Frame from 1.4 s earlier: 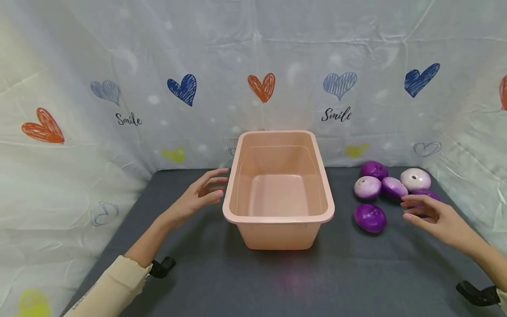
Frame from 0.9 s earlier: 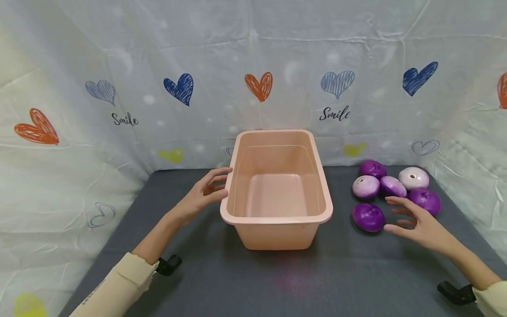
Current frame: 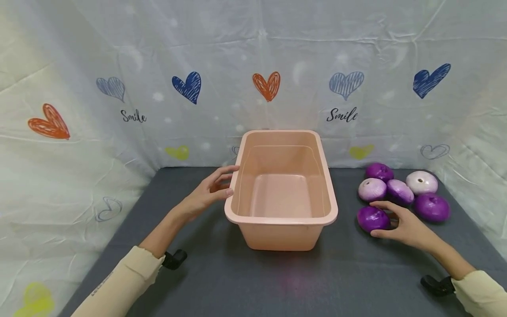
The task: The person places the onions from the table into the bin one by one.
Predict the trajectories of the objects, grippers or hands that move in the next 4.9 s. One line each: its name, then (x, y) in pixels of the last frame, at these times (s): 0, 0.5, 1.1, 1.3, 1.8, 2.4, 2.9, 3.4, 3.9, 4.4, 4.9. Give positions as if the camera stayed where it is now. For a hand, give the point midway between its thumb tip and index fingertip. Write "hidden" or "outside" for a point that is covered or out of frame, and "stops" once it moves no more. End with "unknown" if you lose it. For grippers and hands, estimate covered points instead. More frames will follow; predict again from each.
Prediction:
purple and white onion: (373, 219) (380, 207) (370, 177) (362, 169) (341, 158) (315, 150) (294, 166) (263, 213) stops
right hand: (352, 216) (360, 204) (353, 175) (345, 168) (325, 158) (300, 151) (292, 151) (316, 154) (348, 163) (376, 175) (403, 185)

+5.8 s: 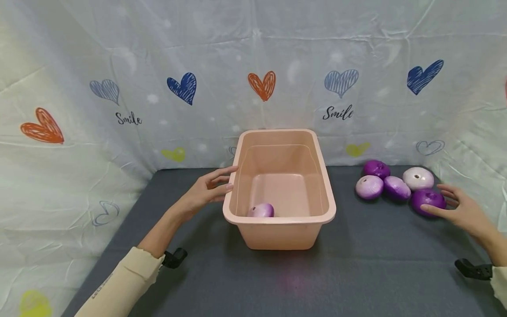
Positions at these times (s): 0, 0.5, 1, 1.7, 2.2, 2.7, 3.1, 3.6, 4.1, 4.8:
purple onion: (429, 202) (425, 200) (426, 197) (391, 166) (363, 154) (346, 144) (327, 137) (308, 135) (291, 167) (258, 194)
right hand: (409, 193) (402, 196) (403, 191) (371, 163) (345, 151) (327, 141) (308, 135) (290, 134) (285, 133) (322, 143)

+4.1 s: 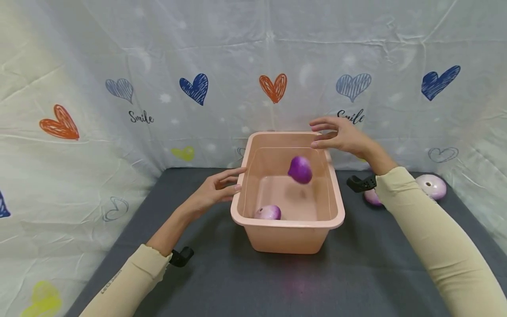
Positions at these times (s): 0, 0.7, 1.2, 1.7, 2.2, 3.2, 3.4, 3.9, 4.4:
purple onion: (300, 170) (266, 196) stops
right hand: (295, 136) (333, 146) (361, 157) (389, 166) (413, 175) (412, 179) (408, 179) (403, 183) (408, 181)

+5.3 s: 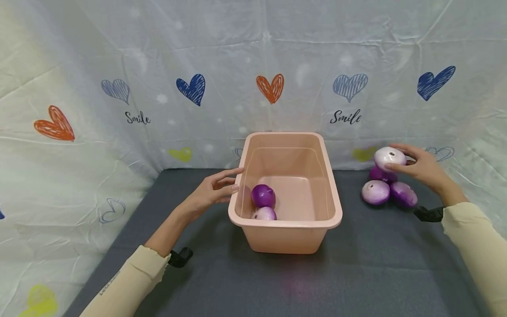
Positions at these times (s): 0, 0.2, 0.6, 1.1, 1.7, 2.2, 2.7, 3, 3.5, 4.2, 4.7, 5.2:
white and purple onion: (390, 159) (379, 152) (357, 144) (341, 134) (316, 133) (302, 136) (291, 193) stops
right hand: (369, 156) (357, 149) (338, 141) (320, 132) (297, 131) (283, 134) (288, 134) (297, 136) (319, 139) (356, 150) (378, 160) (389, 177)

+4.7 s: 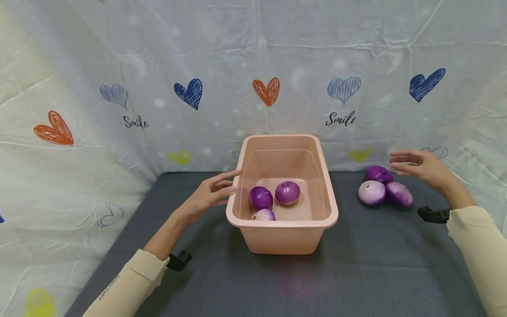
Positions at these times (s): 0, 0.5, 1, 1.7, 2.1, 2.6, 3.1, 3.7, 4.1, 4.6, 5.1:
purple and white onion: (398, 194) (398, 194) (398, 194) (400, 193) (405, 191) (408, 186) (399, 176) (379, 165) (366, 159) (350, 151) (336, 145)
right hand: (373, 161) (385, 177) (380, 189) (376, 190) (384, 188) (389, 182) (380, 172) (359, 162) (348, 156) (332, 147) (318, 141)

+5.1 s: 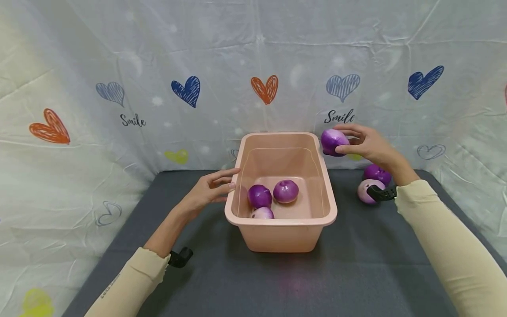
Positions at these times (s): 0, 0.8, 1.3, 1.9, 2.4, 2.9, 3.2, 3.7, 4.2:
purple and white onion: (335, 143) (306, 140) (299, 179) (300, 200) (301, 218) stops
right hand: (316, 139) (289, 138) (288, 139) (311, 145) (339, 153) (359, 160) (366, 170) (367, 182) (360, 186)

